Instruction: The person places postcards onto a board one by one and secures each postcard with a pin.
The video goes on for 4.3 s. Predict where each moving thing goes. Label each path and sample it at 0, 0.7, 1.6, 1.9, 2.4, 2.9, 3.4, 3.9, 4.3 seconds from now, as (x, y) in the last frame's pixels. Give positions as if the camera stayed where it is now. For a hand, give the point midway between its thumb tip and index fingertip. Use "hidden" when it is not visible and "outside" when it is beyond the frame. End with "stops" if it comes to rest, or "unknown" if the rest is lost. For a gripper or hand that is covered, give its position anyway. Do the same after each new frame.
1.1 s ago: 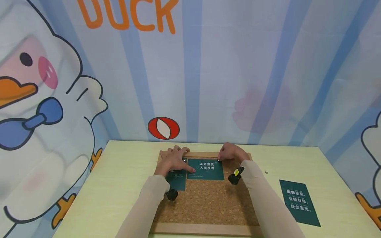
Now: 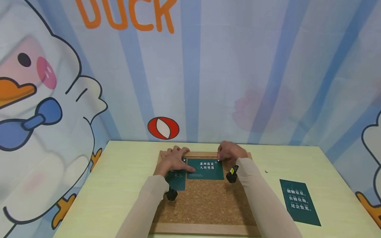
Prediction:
left hand: (191, 156) (191, 156) (177, 153) (166, 152) (161, 161) (162, 165) stops
right hand: (216, 156) (217, 156) (217, 156) (217, 156) (218, 156) (218, 156) (218, 156) (220, 155) (231, 154)

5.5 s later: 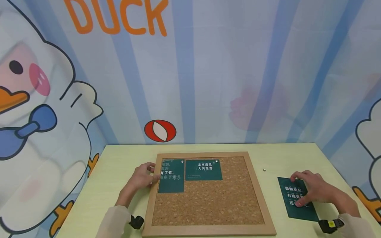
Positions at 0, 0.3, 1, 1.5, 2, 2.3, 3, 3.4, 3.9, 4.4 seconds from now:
green postcard with three lines of white text: (298, 199) (299, 200) (300, 205) (298, 200) (280, 189) (264, 187) (243, 196) (242, 198) stops
right hand: (285, 185) (286, 186) (287, 186) (286, 183) (268, 173) (253, 173) (233, 182) (231, 185) stops

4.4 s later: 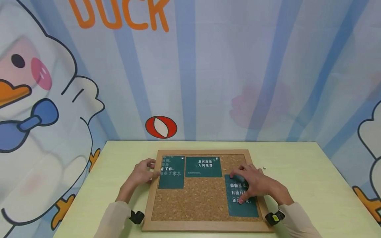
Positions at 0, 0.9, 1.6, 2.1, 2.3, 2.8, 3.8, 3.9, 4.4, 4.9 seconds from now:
left hand: (160, 164) (160, 164) (163, 158) (193, 170) (207, 183) (227, 207) unknown
right hand: (229, 183) (229, 183) (230, 183) (230, 183) (230, 183) (230, 183) (231, 180) (233, 177) (252, 164) (257, 167)

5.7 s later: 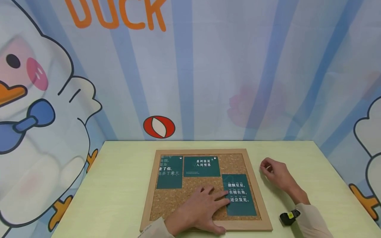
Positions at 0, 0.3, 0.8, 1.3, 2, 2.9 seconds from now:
small silver pin: (261, 166) (253, 168) (247, 173) (245, 175) stops
right hand: (255, 164) (248, 166) (242, 170) (241, 172) stops

